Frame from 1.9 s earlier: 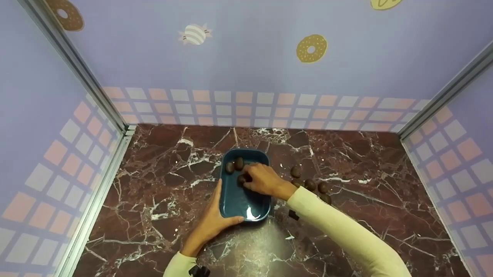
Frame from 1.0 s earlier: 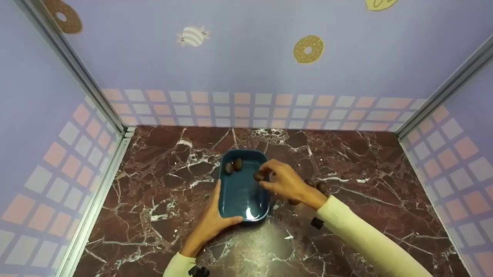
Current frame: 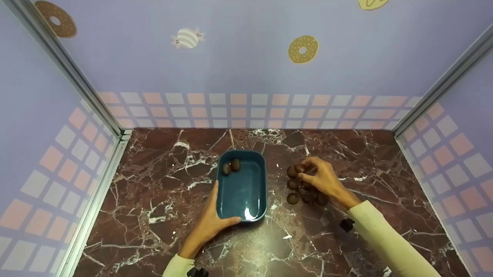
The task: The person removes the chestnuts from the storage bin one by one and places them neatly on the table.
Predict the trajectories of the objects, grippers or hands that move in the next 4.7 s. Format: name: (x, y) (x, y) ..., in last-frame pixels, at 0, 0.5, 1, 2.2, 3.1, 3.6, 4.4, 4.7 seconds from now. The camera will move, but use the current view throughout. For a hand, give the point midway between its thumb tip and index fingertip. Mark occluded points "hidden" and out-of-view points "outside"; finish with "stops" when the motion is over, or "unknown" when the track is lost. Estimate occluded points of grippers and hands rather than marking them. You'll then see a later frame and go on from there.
brown chestnut: (236, 165) (236, 165) (236, 165) (236, 165) (236, 165) (236, 165) (236, 167) (239, 175)
right hand: (297, 167) (303, 168) (303, 169) (272, 164) (246, 165) (237, 165) (232, 166) (234, 175)

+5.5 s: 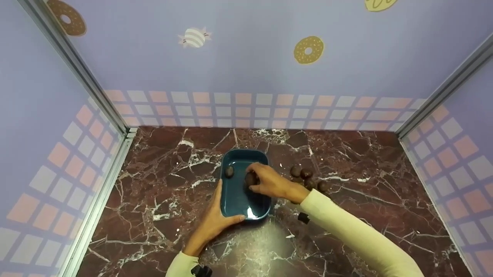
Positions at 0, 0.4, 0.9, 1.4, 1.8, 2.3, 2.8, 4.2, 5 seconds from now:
brown chestnut: (250, 178) (259, 179) (277, 175) (299, 170) (313, 169) (322, 171) stops
right hand: (245, 176) (253, 176) (271, 173) (294, 168) (308, 166) (317, 167) (314, 163) (254, 163) (232, 166)

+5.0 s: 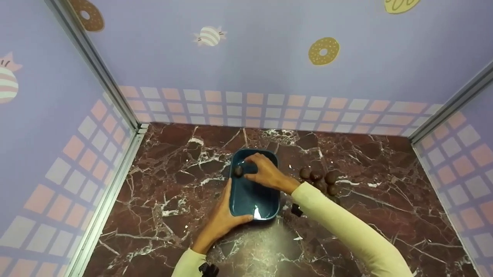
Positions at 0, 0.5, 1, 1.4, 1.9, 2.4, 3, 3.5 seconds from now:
brown chestnut: (238, 171) (238, 170) (240, 174) (250, 173) (275, 172) (298, 175) (307, 191) (311, 207)
right hand: (242, 165) (234, 167) (234, 172) (243, 171) (267, 169) (290, 173) (301, 189) (306, 203)

